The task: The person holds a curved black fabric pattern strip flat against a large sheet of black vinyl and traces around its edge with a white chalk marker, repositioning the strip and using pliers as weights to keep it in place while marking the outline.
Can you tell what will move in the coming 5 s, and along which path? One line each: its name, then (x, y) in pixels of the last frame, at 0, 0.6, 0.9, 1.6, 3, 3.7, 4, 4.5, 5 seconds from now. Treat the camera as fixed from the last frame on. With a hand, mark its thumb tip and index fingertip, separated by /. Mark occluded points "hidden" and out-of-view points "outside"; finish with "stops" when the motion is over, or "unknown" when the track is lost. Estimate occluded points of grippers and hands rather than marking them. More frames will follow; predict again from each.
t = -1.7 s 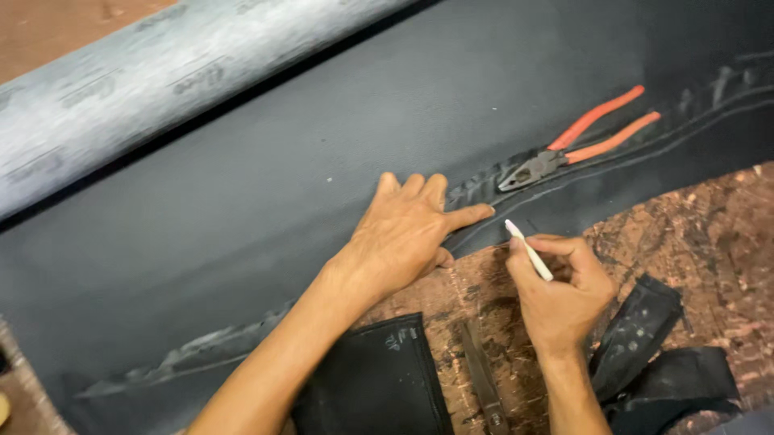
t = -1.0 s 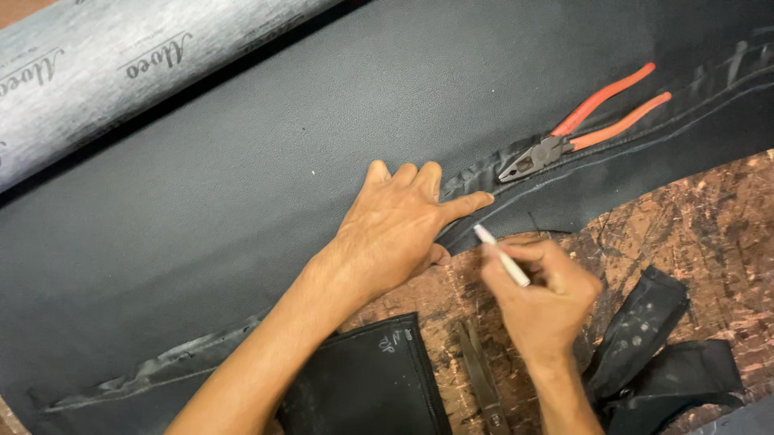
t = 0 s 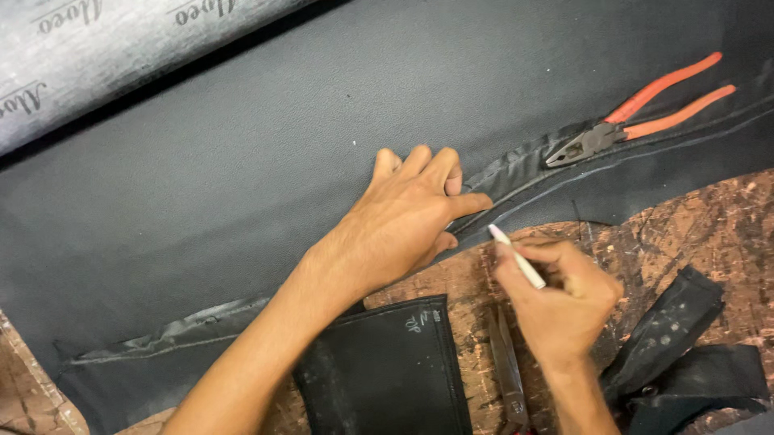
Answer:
white chalk marker pen: (518, 256) (482, 273) (463, 285) (487, 273) (430, 318) (427, 299) (389, 265) (378, 251) (373, 248)
left hand: (452, 246)/(487, 207) (445, 203)/(488, 202) (456, 199)/(490, 198) (451, 198)/(488, 201) (441, 200)/(479, 193) (286, 351)/(253, 328) (248, 319)/(203, 310) (180, 318)/(125, 330) (165, 319)/(102, 325)
right hand: (502, 251)/(513, 244) (469, 271)/(480, 261) (451, 280)/(464, 271) (474, 271)/(484, 269) (421, 315)/(433, 309) (414, 301)/(417, 285) (381, 271)/(375, 257) (368, 257)/(363, 247) (359, 248)/(358, 243)

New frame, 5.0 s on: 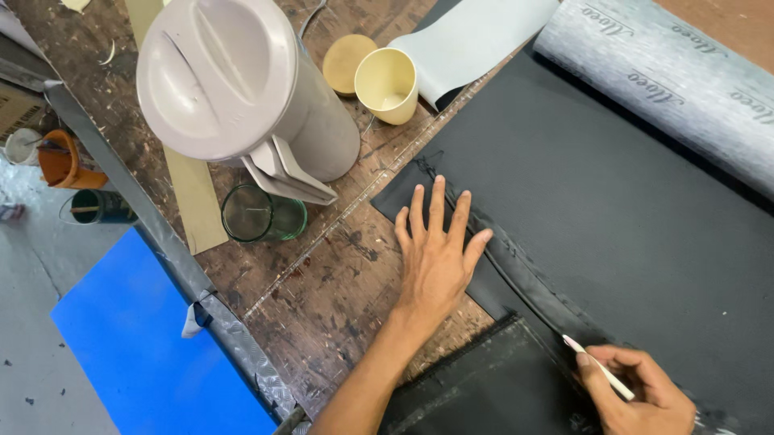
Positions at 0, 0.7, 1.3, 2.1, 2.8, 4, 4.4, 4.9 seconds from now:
white chalk marker pen: (599, 367) (605, 371) (609, 373) (609, 377) (618, 380) (628, 386) (630, 380) (595, 348)
black rectangular fabric panel: (490, 393) (490, 393) (490, 393) (466, 421) (450, 416) stops
left hand: (487, 234)/(464, 193) (480, 219)/(449, 184) (486, 240)/(455, 201) outside/(518, 405) (557, 325)/(569, 328) (565, 324)/(568, 328) (561, 321)/(567, 326) (562, 309)/(552, 309)
right hand: (589, 354)/(593, 351) (597, 358)/(603, 356) (597, 365)/(602, 357) (596, 373)/(602, 366) (604, 382)/(606, 373) (610, 391)/(618, 389) (619, 391)/(617, 378) (580, 350)/(585, 339)

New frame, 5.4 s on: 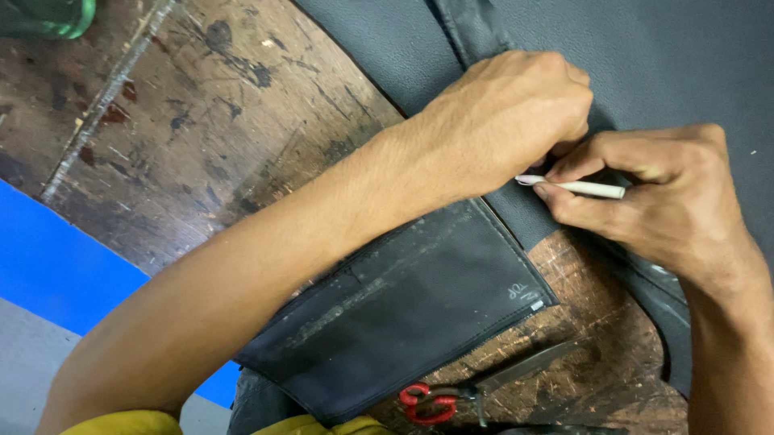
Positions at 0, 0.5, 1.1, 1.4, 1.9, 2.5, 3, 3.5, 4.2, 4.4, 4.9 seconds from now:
white chalk marker pen: (570, 186) (629, 229) (621, 244) (584, 162) (475, 59) (481, 78) (491, 104) (504, 129) (526, 161) (502, 84) (468, 55)
left hand: (558, 141)/(547, 141) (548, 137)/(530, 143) (449, 35)/outside (459, 30)/outside (459, 26)/outside (457, 28)/outside (453, 35)/outside (451, 32)/outside (454, 34)/outside outside outside
right hand: (549, 189)/(561, 171) (606, 234)/(610, 220) (602, 247)/(609, 240) (577, 175)/(581, 147) (481, 72)/(475, 42) (508, 77)/(487, 62) (504, 102)/(497, 87) (518, 137)/(506, 115) (539, 170)/(520, 148) (517, 94)/(506, 71) (482, 55)/(471, 34)

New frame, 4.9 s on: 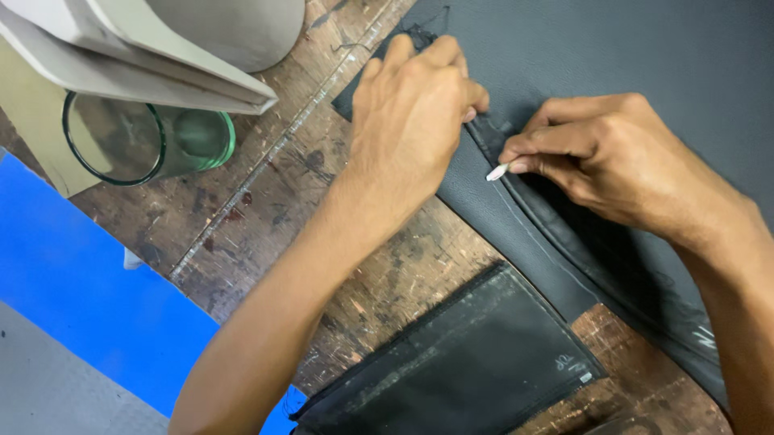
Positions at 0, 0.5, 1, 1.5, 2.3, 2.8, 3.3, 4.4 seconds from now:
white chalk marker pen: (508, 167) (500, 160) (494, 151) (482, 134) (472, 115) (482, 100) hidden (474, 57)
left hand: (462, 105)/(480, 104) (460, 109)/(471, 102) (478, 91)/(466, 84) (481, 52)/(468, 54) (493, 62)/(478, 30) (498, 75)/(489, 53) (513, 46)/(504, 41) (501, 121)/(482, 98)
right hand: (520, 167)/(510, 152) (513, 159)/(505, 148) (514, 154)/(501, 141) (498, 131)/(495, 123) (490, 113)/(486, 98) (478, 95)/(483, 84) (484, 81)/(490, 70) (485, 49)/(470, 41)

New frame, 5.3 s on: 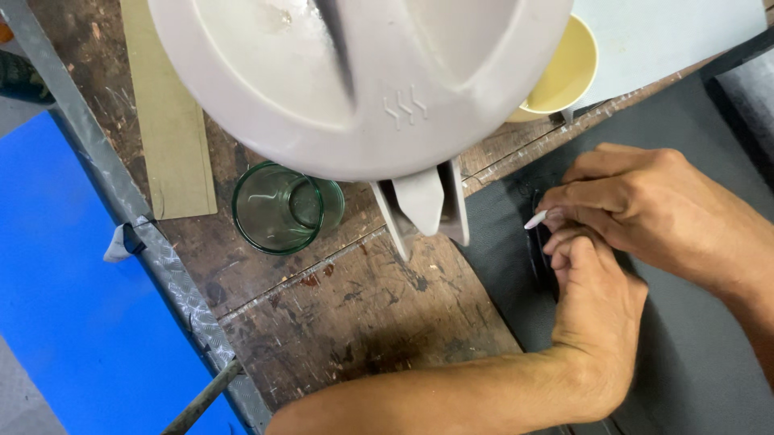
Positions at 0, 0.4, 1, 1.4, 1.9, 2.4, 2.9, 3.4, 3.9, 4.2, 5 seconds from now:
white chalk marker pen: (544, 215) (542, 214) (543, 190) (545, 175) (541, 196) (548, 170) (557, 154) (563, 173) (552, 163) (570, 176) (556, 160)
left hand: (567, 290)/(560, 261) (564, 295)/(561, 263) (553, 267)/(548, 245) (551, 265)/(550, 229) (566, 276)/(551, 242) (553, 270)/(547, 235) (554, 272)/(550, 222) (557, 260)/(540, 231) (549, 254)/(542, 222) (544, 245)/(539, 217) (544, 242)/(533, 218)
right hand: (562, 225)/(548, 204) (559, 224)/(548, 198) (562, 188)/(557, 171) (564, 179)/(559, 162) (556, 201)/(552, 178) (562, 176)/(561, 165) (578, 160)/(579, 141) (575, 181)/(570, 162) (559, 172)/(559, 156) (574, 183)/(569, 164) (562, 165)/(554, 149)

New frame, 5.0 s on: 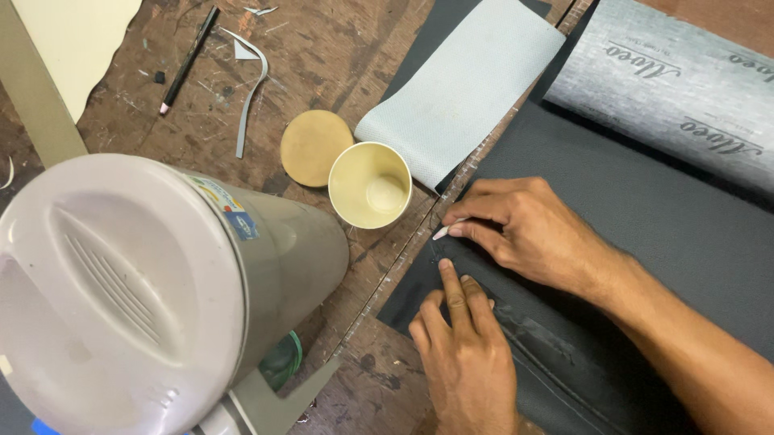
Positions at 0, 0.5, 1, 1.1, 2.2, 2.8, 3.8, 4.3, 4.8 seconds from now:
white chalk marker pen: (449, 228) (450, 227) (453, 230) (453, 230) (466, 238) (468, 247) (464, 246) (478, 255) (498, 270)
left hand: (484, 296)/(463, 279) (483, 300)/(465, 281) (484, 298)/(466, 280) (483, 301)/(466, 281) (486, 302)/(465, 282) (488, 304)/(465, 281) (488, 307)/(467, 283) (507, 315)/(468, 284) (509, 316)/(471, 287)
right hand: (454, 231)/(443, 219) (456, 231)/(446, 218) (458, 232)/(450, 220) (461, 231)/(450, 220) (472, 240)/(461, 226) (473, 253)/(459, 236) (462, 240)/(450, 229) (483, 255)/(469, 243) (508, 277)/(494, 267)

